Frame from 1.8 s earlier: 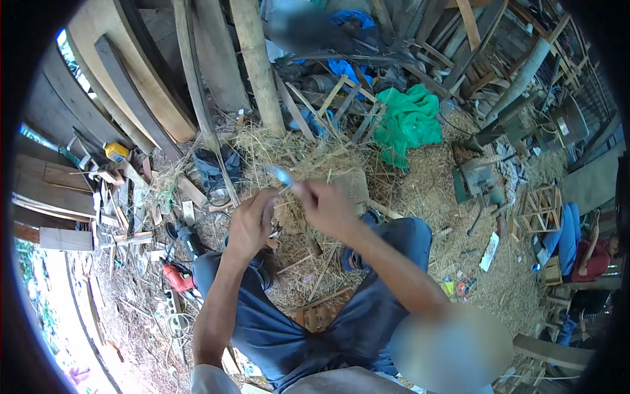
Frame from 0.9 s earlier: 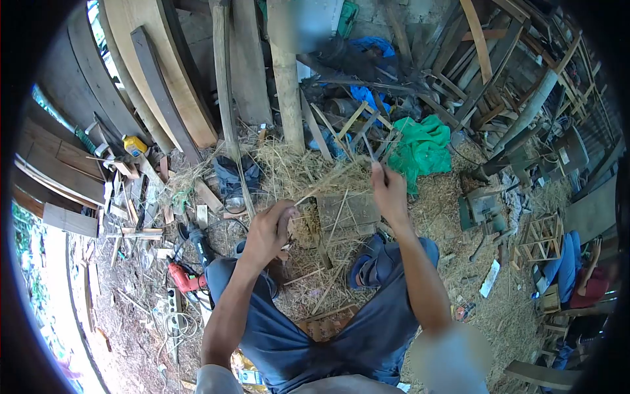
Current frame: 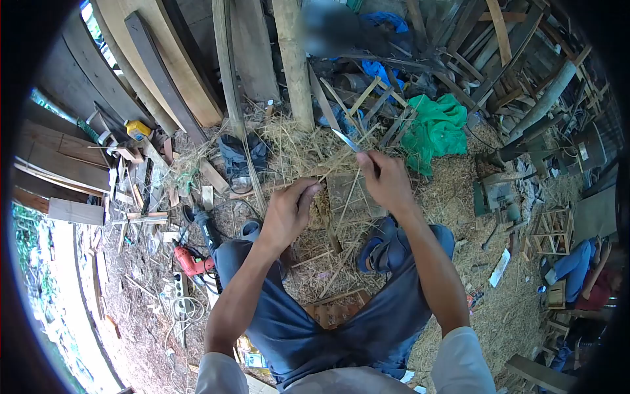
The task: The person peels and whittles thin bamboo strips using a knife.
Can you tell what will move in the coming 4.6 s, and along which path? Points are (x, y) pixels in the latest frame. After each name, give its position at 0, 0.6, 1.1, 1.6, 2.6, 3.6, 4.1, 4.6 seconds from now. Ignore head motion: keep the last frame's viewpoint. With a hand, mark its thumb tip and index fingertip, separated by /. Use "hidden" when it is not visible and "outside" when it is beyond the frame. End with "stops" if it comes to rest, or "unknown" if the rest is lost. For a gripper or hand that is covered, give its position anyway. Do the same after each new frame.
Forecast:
knife with dark handle: (355, 148) (354, 143) (361, 139) (360, 144) (416, 137) (333, 168) (399, 134) (386, 154)
left hand: (315, 191)/(317, 183) (309, 192)/(309, 187) (310, 190)/(311, 184) (299, 190)/(300, 186) (307, 190)/(307, 187) (315, 186)/(314, 181) (301, 193)/(300, 191) (307, 194)/(304, 189)
right hand: (358, 162)/(362, 170) (360, 155)/(367, 166) (363, 151)/(365, 162) (364, 153)/(365, 164) (400, 139)/(394, 146) (338, 175)/(348, 182) (401, 141)/(398, 155) (368, 162)/(366, 163)

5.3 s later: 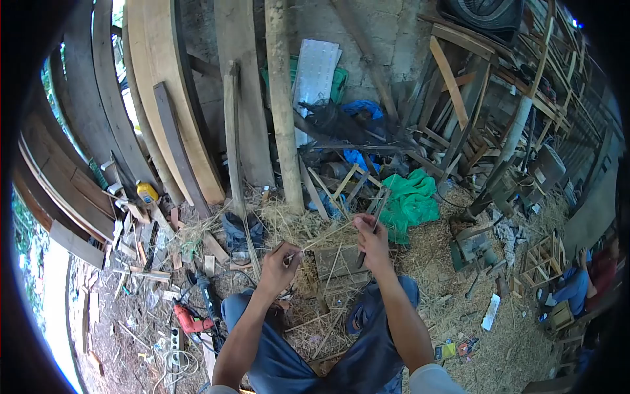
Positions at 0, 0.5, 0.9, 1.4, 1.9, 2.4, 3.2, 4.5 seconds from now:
knife with dark handle: (376, 223) (370, 221) (361, 219) (379, 219) (365, 219) (331, 238) (340, 225) (343, 233)
thin bamboo strip: (330, 234) (334, 229) (331, 221) (331, 228) (329, 231) (316, 229) (287, 223) (294, 228)
left hand: (300, 254)/(298, 251) (314, 251)/(310, 249) (311, 242)/(310, 240) (304, 250)/(302, 249) (311, 251)/(310, 248) (306, 246)/(308, 247) (288, 234)/(289, 232) (291, 224)/(289, 224)
right hand: (359, 220)/(357, 219) (353, 214)/(351, 215) (345, 212)/(345, 216) (367, 212)/(360, 213) (348, 220)/(344, 222) (315, 245)/(315, 238) (324, 239)/(325, 235) (339, 248)/(341, 240)

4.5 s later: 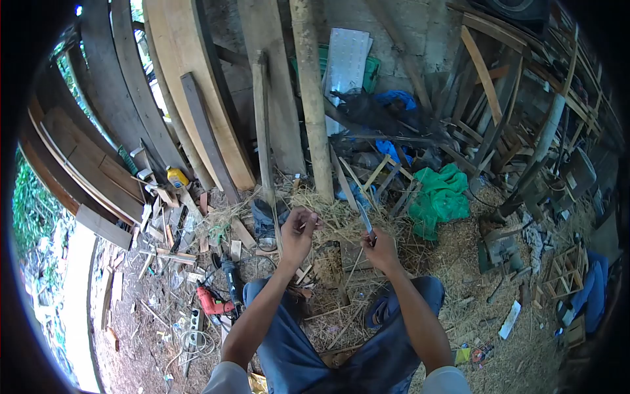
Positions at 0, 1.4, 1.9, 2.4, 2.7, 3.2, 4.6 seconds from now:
knife with dark handle: (368, 226) (346, 243) (351, 231) (359, 259) (349, 250) (360, 257) (343, 222)
thin bamboo strip: (317, 219) (338, 237) (344, 235) (342, 244) (344, 247) (341, 246) (301, 195)
left hand: (315, 215)/(312, 214) (341, 229)/(338, 228) (348, 229)/(348, 226) (347, 226)/(343, 224) (346, 225)/(342, 224) (345, 226)/(342, 225) (305, 200)/(307, 194)
right hand: (363, 241)/(366, 233) (346, 254)/(351, 253) (349, 244)/(354, 242) (353, 270)/(357, 265) (347, 261)/(352, 258) (352, 273)/(356, 270) (342, 236)/(343, 238)

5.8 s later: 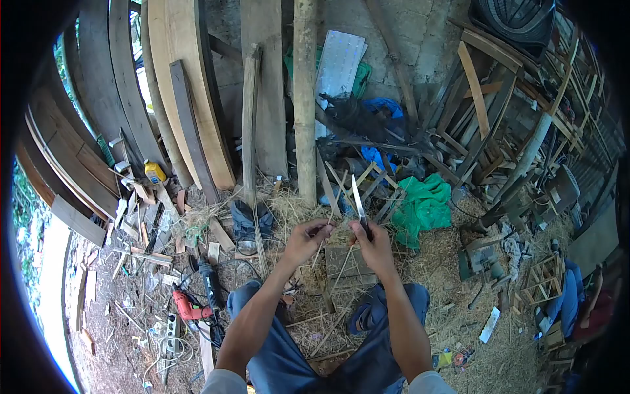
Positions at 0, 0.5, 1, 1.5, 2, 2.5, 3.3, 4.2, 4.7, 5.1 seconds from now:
knife with dark handle: (360, 211) (358, 204) (364, 210) (378, 210) (374, 215) (387, 214) (353, 226) (397, 226) (346, 251) (350, 265)
thin bamboo strip: (324, 239) (341, 205) (344, 219) (344, 210) (344, 219) (348, 220) (332, 239) (326, 288) (308, 250) (359, 240)
left hand: (329, 227)/(333, 222) (325, 225)/(329, 223) (330, 232)/(330, 226) (325, 227)/(323, 222) (326, 230)/(323, 225) (328, 232)/(325, 228) (319, 235)/(317, 233) (293, 326)/(291, 322) (296, 294)/(293, 289) (335, 275)/(334, 269)
right hand: (355, 226)/(352, 226) (362, 215)/(357, 217) (347, 217)/(349, 213) (362, 213)/(357, 215) (358, 215)/(356, 215) (372, 211)/(370, 212) (357, 228)/(346, 225) (397, 240)/(381, 234) (357, 255)/(345, 258) (355, 270)/(345, 258)

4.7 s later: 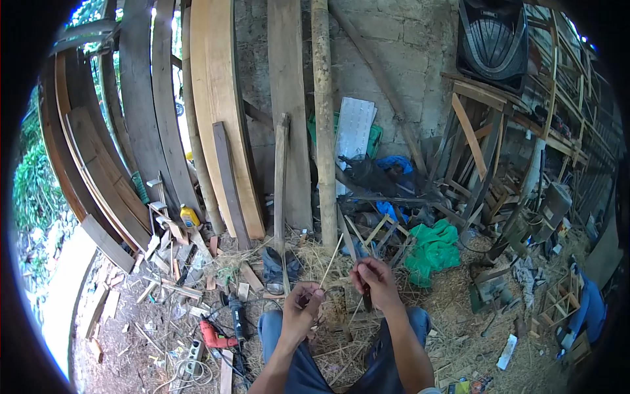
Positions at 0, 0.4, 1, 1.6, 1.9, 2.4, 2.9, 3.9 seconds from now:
knife with dark handle: (355, 262) (361, 278) (367, 278) (368, 271) (367, 265) (364, 259) (334, 287) (362, 281)
thin bamboo strip: (331, 262) (366, 261) (375, 269) (362, 279) (356, 280) (325, 277) (343, 275) (360, 287)
left hand: (322, 292)/(320, 290) (350, 285)/(349, 281) (361, 288)/(361, 287) (350, 295)/(349, 294) (339, 300)/(339, 299) (313, 295)/(315, 294) (327, 299)/(327, 299) (347, 304)/(347, 301)
right hand: (363, 264)/(355, 268) (363, 281)/(357, 274) (371, 282)/(369, 284) (370, 272)/(367, 276) (372, 266)/(365, 268) (365, 265)/(360, 266) (338, 290)/(330, 291) (368, 282)/(366, 287)

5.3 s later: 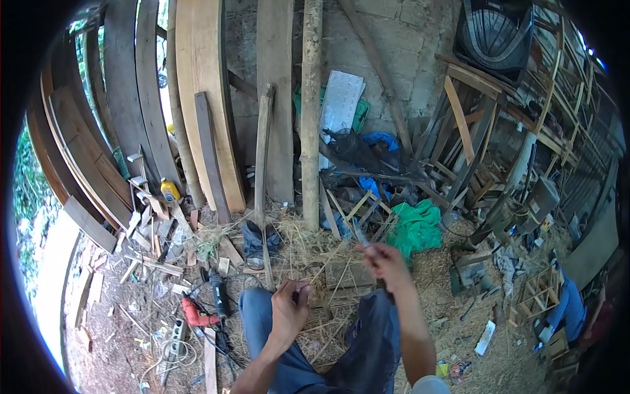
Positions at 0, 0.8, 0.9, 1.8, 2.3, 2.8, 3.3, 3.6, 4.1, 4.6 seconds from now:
knife with dark handle: (364, 242) (343, 255) (365, 235) (356, 252) (334, 277) (330, 279) (337, 269) (341, 262) (316, 284) (338, 265)
thin bamboo strip: (326, 263) (325, 273) (323, 274) (324, 275) (335, 277) (330, 275) (332, 278) (331, 278) (328, 272) (329, 284)
left hand: (307, 289)/(305, 287) (312, 298)/(311, 294) (304, 299)/(303, 296) (309, 295)/(308, 291) (320, 297)/(318, 295) (313, 297)/(312, 296) (316, 300)/(315, 298) (315, 299)/(315, 296) (312, 294)/(311, 294) (312, 304)/(312, 304)
right hand: (368, 250)/(361, 249) (347, 258)/(344, 261) (363, 246)/(360, 250) (361, 258)/(353, 258) (339, 278)/(335, 281) (338, 280)/(333, 281) (342, 272)/(338, 277) (347, 264)/(342, 268) (325, 283)/(318, 281) (345, 266)/(340, 270)

